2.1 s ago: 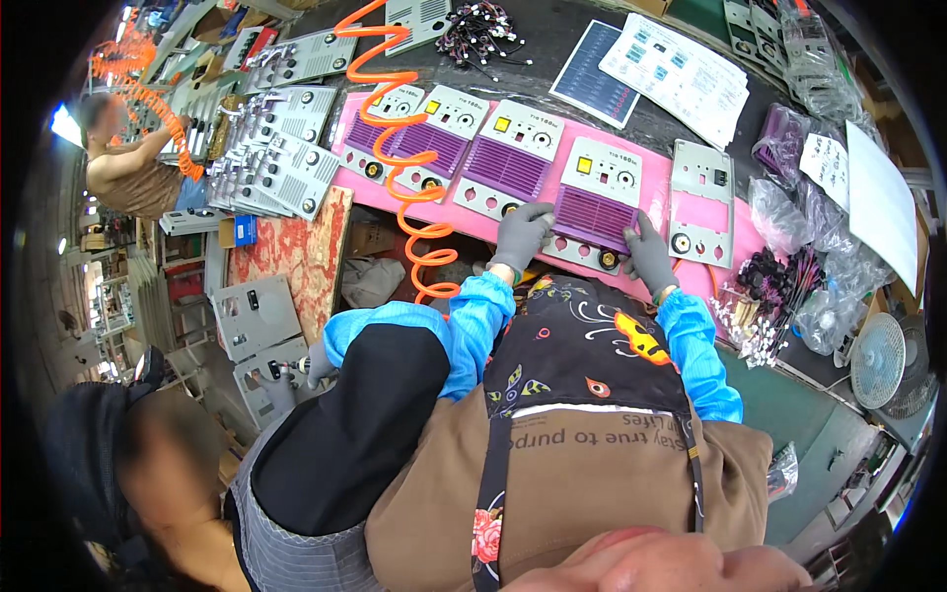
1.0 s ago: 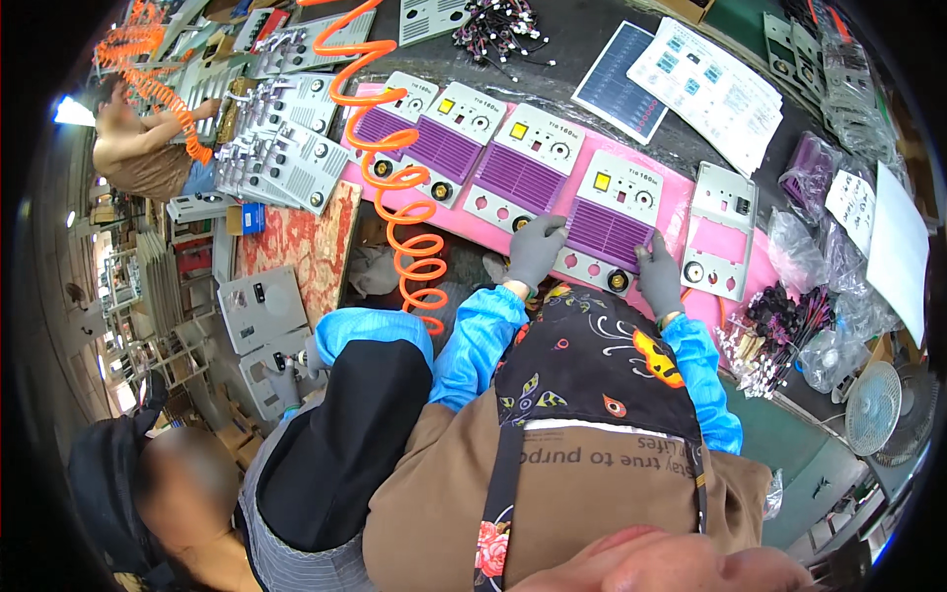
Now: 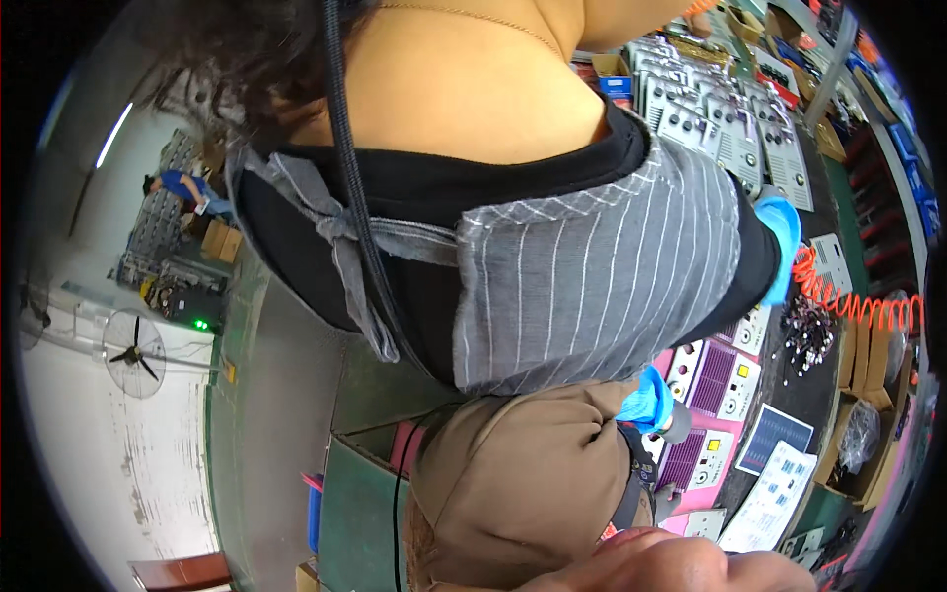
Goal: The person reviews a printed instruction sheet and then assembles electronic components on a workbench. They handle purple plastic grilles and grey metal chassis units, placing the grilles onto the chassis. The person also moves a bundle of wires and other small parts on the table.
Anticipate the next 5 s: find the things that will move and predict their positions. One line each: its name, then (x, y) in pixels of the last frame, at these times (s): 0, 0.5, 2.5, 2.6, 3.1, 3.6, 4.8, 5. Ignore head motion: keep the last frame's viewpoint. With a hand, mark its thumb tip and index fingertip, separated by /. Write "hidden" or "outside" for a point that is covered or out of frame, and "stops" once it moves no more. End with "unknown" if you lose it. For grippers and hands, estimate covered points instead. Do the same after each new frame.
grey panel with purple grille: (695, 459) (707, 459) outside outside (734, 502) (686, 472) (689, 469) (704, 466)
left hand: (661, 433)/(661, 435) (684, 441)/(675, 433) (662, 546)/(667, 560) (664, 550)/(671, 560) (710, 501)/(722, 468) (677, 458)/(665, 443) (713, 450)/(695, 435) (726, 448)/(711, 440)
right hand: (674, 485)/(678, 494) (673, 494)/(668, 493) (734, 575)/(749, 544) (733, 572)/(746, 541) (717, 541)/(710, 523) (741, 514)/(728, 500) (693, 496)/(675, 488) (703, 507)/(698, 503)

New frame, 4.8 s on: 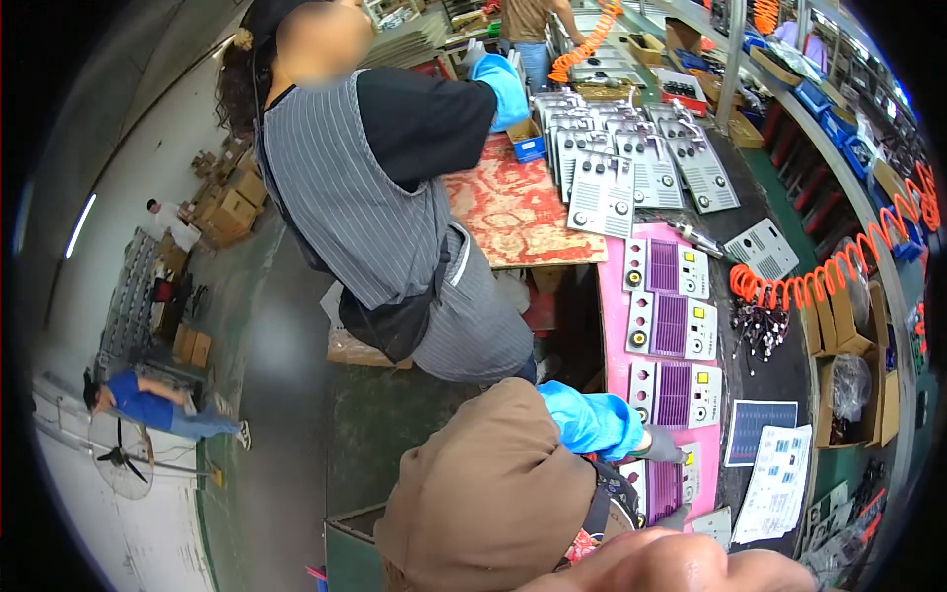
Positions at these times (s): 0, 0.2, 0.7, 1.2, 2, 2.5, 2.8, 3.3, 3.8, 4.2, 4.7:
grey panel with purple grille: (663, 484) (676, 477) (659, 464) (661, 453) (695, 474) (704, 503) (710, 465) (699, 479) (773, 495) (773, 495) (676, 466)
grey panel with rectangular opening: (712, 528) (712, 528) (712, 528) (712, 528) (712, 528) (712, 528) (712, 528) (712, 528) (708, 543) (700, 544) (711, 564)
left hand: (688, 459)/(667, 452) (699, 452)/(683, 451) (543, 330)/(543, 334) (640, 418)/(642, 414) (657, 514)/(668, 507) (661, 471)/(669, 463) (667, 465)/(675, 454) (663, 462)/(682, 449) (709, 590)/(697, 573) (747, 489)/(741, 483) (635, 503)/(640, 502)
right hand: (688, 506)/(669, 505) (702, 511)/(697, 510) (696, 485)/(688, 480) (704, 481)/(700, 474) (677, 504)/(670, 495) (678, 524)/(694, 517) (673, 489)/(685, 485) (653, 512)/(662, 508) (647, 549)/(659, 551) (648, 538)/(664, 544) outside/(668, 584)

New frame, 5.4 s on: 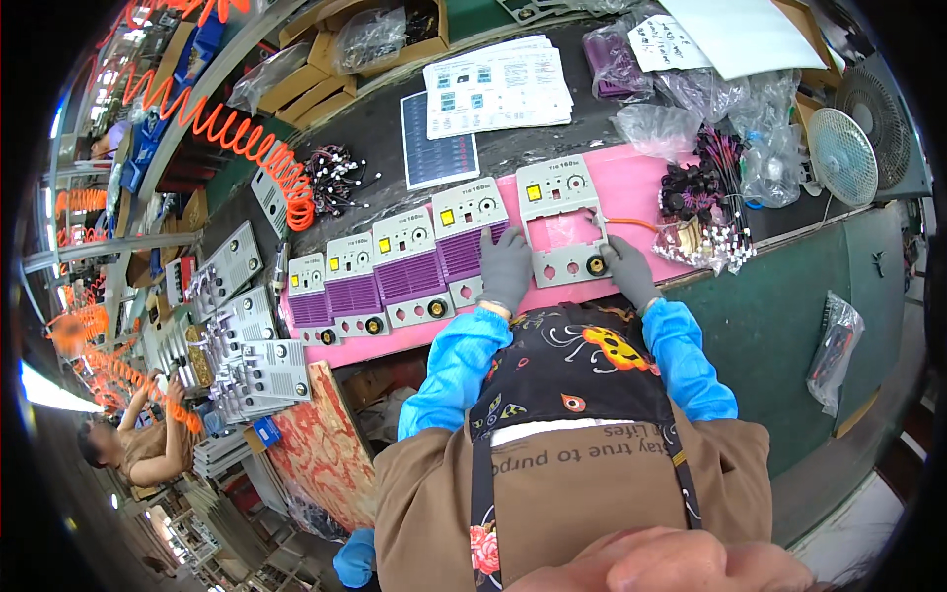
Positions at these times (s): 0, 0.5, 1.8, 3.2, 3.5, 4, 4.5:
grey panel with purple grille: (472, 241) (503, 246) stops
clear plastic grille bag: (614, 59) (614, 59) (601, 59) (616, 64) (644, 95) (595, 104) (595, 104)
crumpled clear plastic bag: (656, 130) (656, 130) (656, 130) (656, 130) (656, 130) (664, 124) (672, 119)
left hand: (529, 258)/(526, 253) (533, 274)/(533, 260) (569, 145)/(569, 137) (598, 74)/(601, 28) (640, 122)/(622, 85) (564, 132)/(564, 129) (578, 89)/(552, 55)
right hand: (608, 243)/(606, 235) (611, 107)/(605, 94) (612, 88)/(640, 80) (697, 122)/(701, 111) (700, 120)/(694, 111) (681, 124)/(698, 101) (676, 147)/(671, 132)

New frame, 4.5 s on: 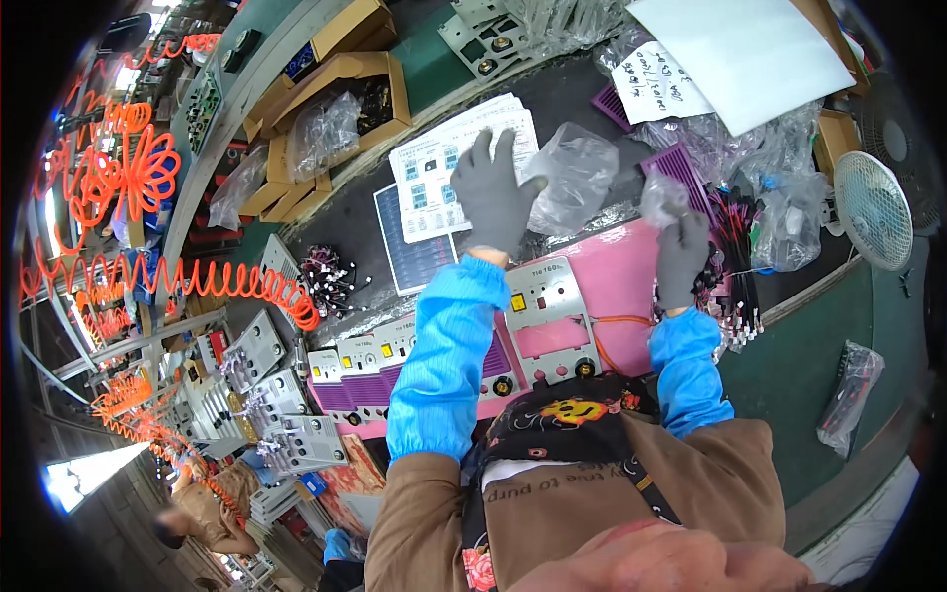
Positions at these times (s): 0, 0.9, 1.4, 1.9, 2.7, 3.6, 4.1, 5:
purple plastic grille: (675, 175) (675, 175) (675, 175) (675, 175) (675, 175) (675, 178) (683, 195) (570, 358)
clear plastic grille bag: (571, 178) (609, 219) (607, 199) (699, 244) (684, 248) hidden hidden hidden
crumpled clear plastic bag: (664, 198) (694, 227) (657, 249) (723, 271) (697, 250) hidden hidden hidden
left hand: (549, 179)/(512, 139) (644, 232)/(631, 229) (632, 265)/(634, 253) (676, 335)/(682, 324) (684, 274)/(685, 246) (521, 347)/(526, 328) (525, 356)/(530, 333) (485, 350)/(474, 324)
right hand: (671, 226)/(665, 208) (689, 239)/(688, 227) (622, 257)/(619, 254) (685, 265)/(688, 250) (689, 272)/(685, 242) (667, 212)/(684, 153) (675, 213)/(696, 158) (596, 392)/(582, 336)

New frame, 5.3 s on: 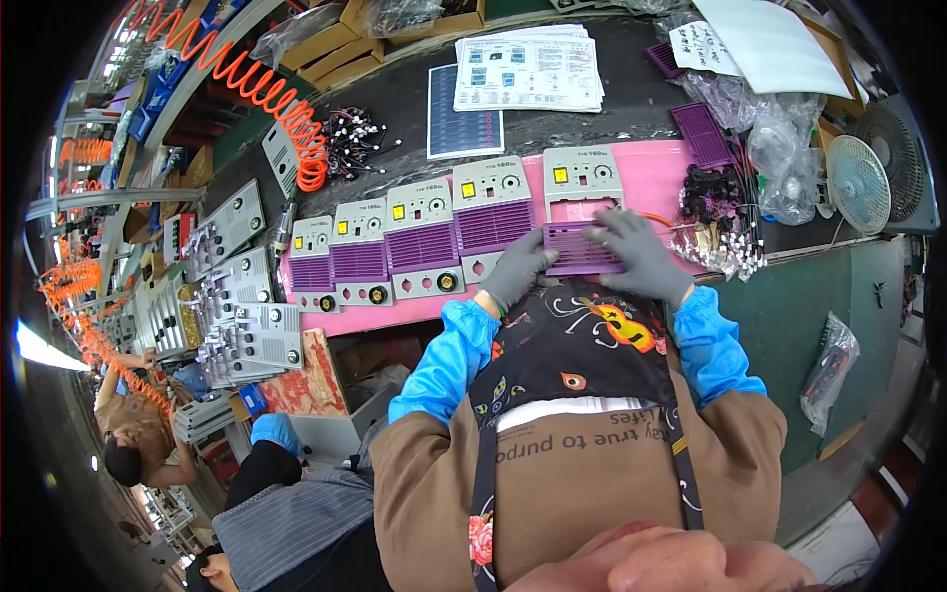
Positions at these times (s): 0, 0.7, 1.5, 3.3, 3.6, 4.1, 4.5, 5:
grey panel with rectangular opening: (583, 209) (585, 209) (583, 209) (584, 209) (594, 193) stops
purple plastic grille: (583, 247) (586, 217) (584, 214) (585, 216) (595, 197) (595, 196) stops
orange-handled cutters: (656, 219) (643, 231) (631, 242) (733, 311) stops
left hand: (556, 252)/(559, 233) (556, 225)/(544, 230) (548, 222)/(545, 230) (552, 218)/(541, 223) (561, 196)/(553, 199) (571, 204)/(548, 187) (567, 204)/(546, 188) (569, 199)/(561, 195)
right hand: (607, 275)/(590, 228) (627, 225)/(625, 208) (646, 228)/(642, 219) (620, 222)/(627, 214) (623, 206)/(628, 201) (622, 207)/(638, 189) (621, 204)/(635, 183) (627, 196)/(628, 180)

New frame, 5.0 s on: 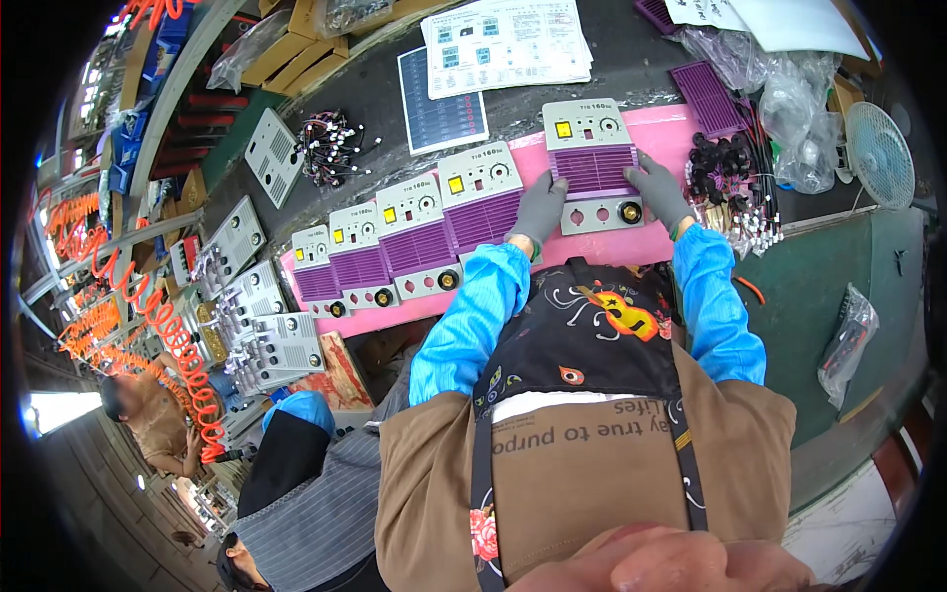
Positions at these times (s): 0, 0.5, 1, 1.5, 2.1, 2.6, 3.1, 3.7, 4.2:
grey panel with rectangular opening: (592, 166) (591, 170) (587, 166) (588, 165) (580, 174) (609, 192) (585, 191) (589, 187) (598, 185)
purple plastic grille: (595, 172) (592, 173) (587, 164) (587, 159) (587, 197) (613, 213) (586, 198) (591, 196) (600, 191)
left hand: (563, 179)/(555, 173) (552, 176)/(555, 178) (548, 166)/(550, 173) (559, 172)/(553, 180) (553, 210)/(541, 188) (569, 188)/(559, 170) (565, 203)/(571, 186) (534, 237)/(527, 218) (495, 258)/(476, 235)
right hand: (626, 170)/(626, 150) (623, 166)/(624, 156) (617, 166)/(637, 140) (626, 170)/(624, 145) (624, 169)/(617, 157) (629, 189)/(636, 174) (612, 178)/(612, 154) (629, 193)/(631, 183) (637, 190)/(639, 179)

